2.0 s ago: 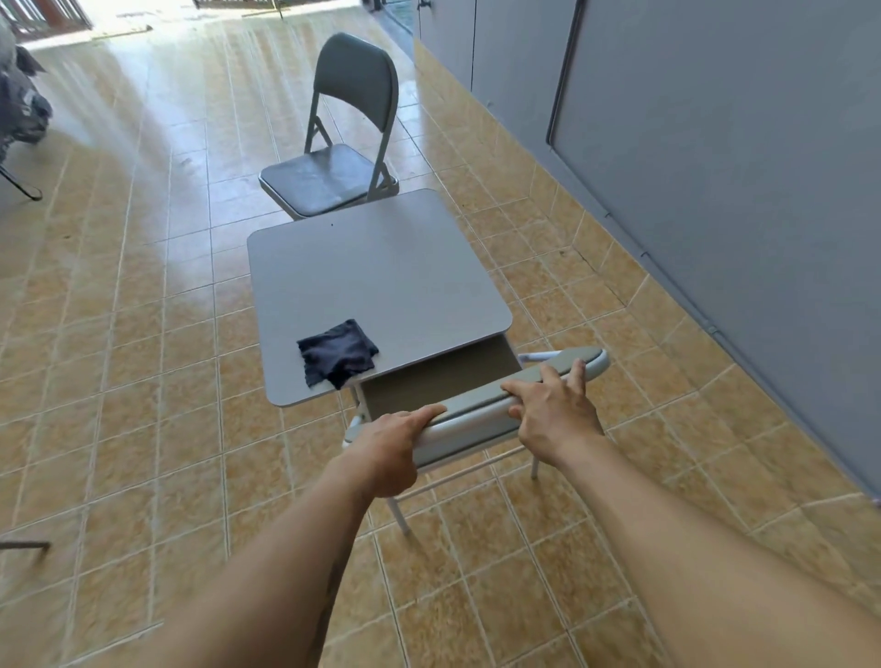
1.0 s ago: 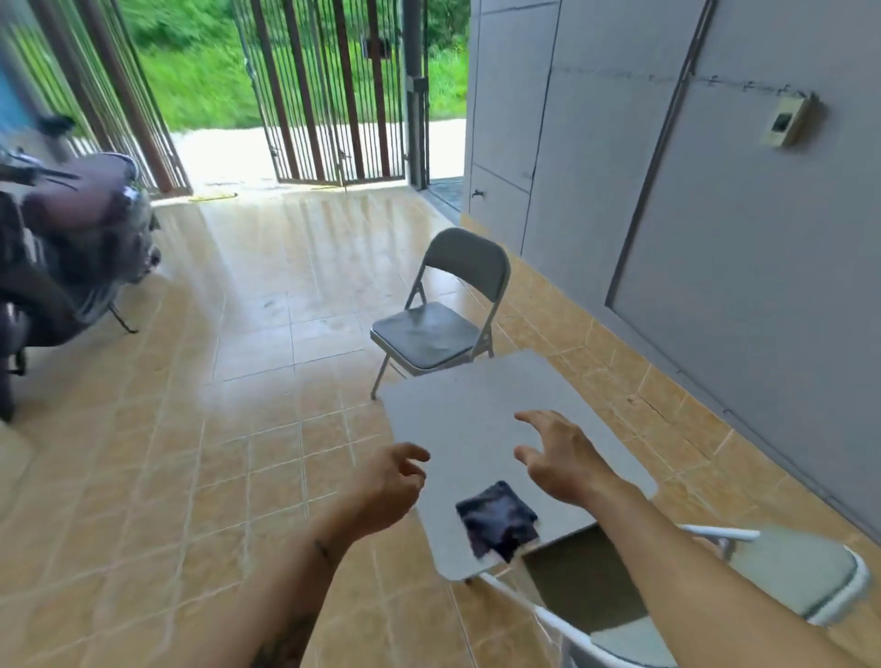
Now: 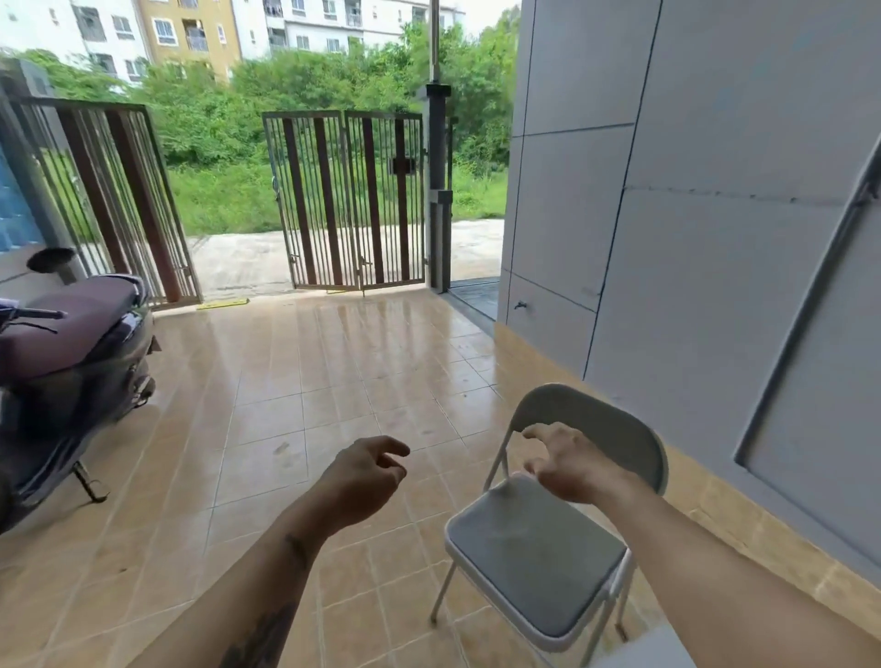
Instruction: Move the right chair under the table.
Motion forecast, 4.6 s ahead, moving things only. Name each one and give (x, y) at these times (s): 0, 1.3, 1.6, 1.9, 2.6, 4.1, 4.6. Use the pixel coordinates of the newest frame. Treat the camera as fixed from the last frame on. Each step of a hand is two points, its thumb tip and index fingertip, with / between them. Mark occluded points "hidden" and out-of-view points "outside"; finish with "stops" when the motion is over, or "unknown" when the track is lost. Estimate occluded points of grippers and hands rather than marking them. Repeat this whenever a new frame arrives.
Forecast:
dark grey folding chair: (551, 530) (551, 530) (551, 530) (551, 530) (575, 545) (578, 551) (574, 540)
left hand: (400, 467)/(415, 450) (519, 299)/(530, 303) (543, 306)/(556, 312) (576, 331)/(594, 340) (635, 380)/(636, 396) (614, 379)/(608, 391) (591, 366)/(592, 376)
right hand: (528, 459)/(525, 431) (568, 342)/(587, 348) (566, 351)/(585, 366) (585, 356)/(600, 376) (595, 359)/(599, 380) (555, 368)/(581, 383) (538, 367)/(568, 381)

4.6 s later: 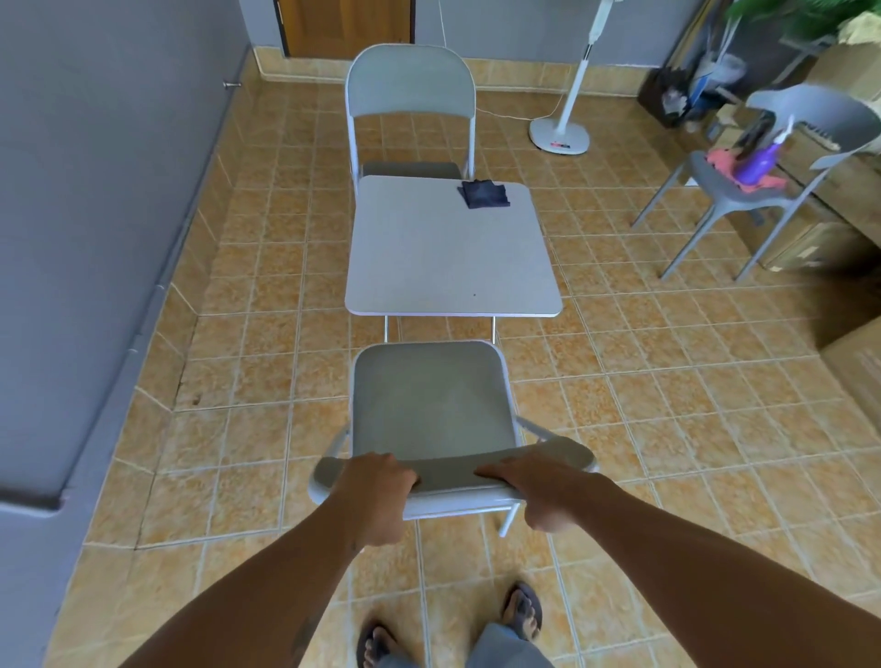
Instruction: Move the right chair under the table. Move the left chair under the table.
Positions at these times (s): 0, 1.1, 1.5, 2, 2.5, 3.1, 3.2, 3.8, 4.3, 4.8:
dark grey folding chair: (438, 438) (454, 381) (462, 390) (468, 370) (463, 366) (459, 351) (461, 360) (470, 350) (466, 341) (467, 349)
left hand: (387, 523)/(399, 496) (416, 407)/(430, 393) (415, 413)/(437, 387) (422, 387)/(444, 371) (406, 368)/(432, 353) (406, 362)/(423, 342) (406, 361)/(424, 340) (409, 357)/(417, 335) (408, 350)/(420, 330) (414, 363)/(413, 338)
right hand: (537, 517)/(475, 467) (534, 409)/(494, 377) (542, 409)/(504, 383) (544, 381)/(510, 359) (536, 370)/(530, 349) (534, 359)/(524, 335) (532, 358)/(521, 335) (520, 347)/(522, 328) (521, 339)/(514, 326) (528, 351)/(530, 323)

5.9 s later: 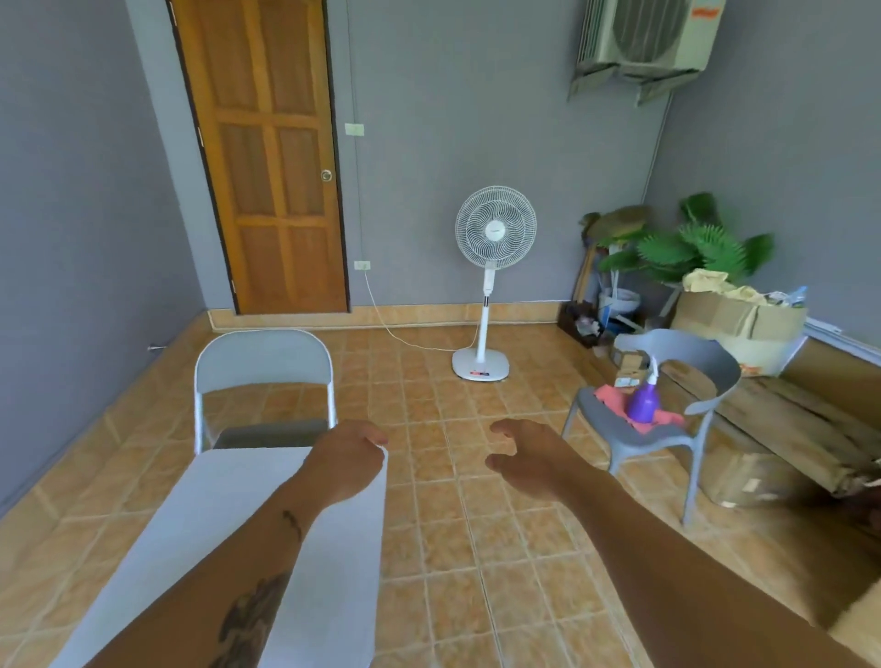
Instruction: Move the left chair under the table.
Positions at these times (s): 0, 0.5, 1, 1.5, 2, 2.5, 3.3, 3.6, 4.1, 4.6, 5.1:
grey folding chair with white frame: (266, 406) (266, 406) (266, 406) (266, 406) (266, 406) (266, 406) (288, 409) (288, 412) (293, 415) (285, 421) (282, 419)
left hand: (372, 452)/(387, 438) (426, 334)/(436, 329) (400, 294)/(409, 290) (340, 287)/(341, 285) (290, 308)/(293, 298) (308, 315)/(304, 319) (319, 326)/(305, 335) (318, 333)/(305, 341) (325, 337)/(312, 341) (311, 340)/(300, 344) (308, 337)/(299, 344)
right hand: (487, 452)/(490, 421) (495, 323)/(495, 308) (456, 278)/(449, 272) (374, 262)/(362, 258) (305, 271)/(290, 271) (283, 288)/(272, 295) (265, 325)/(260, 334) (261, 331)/(260, 338) (265, 334)/(266, 342) (251, 336)/(252, 343) (251, 336)/(252, 343)

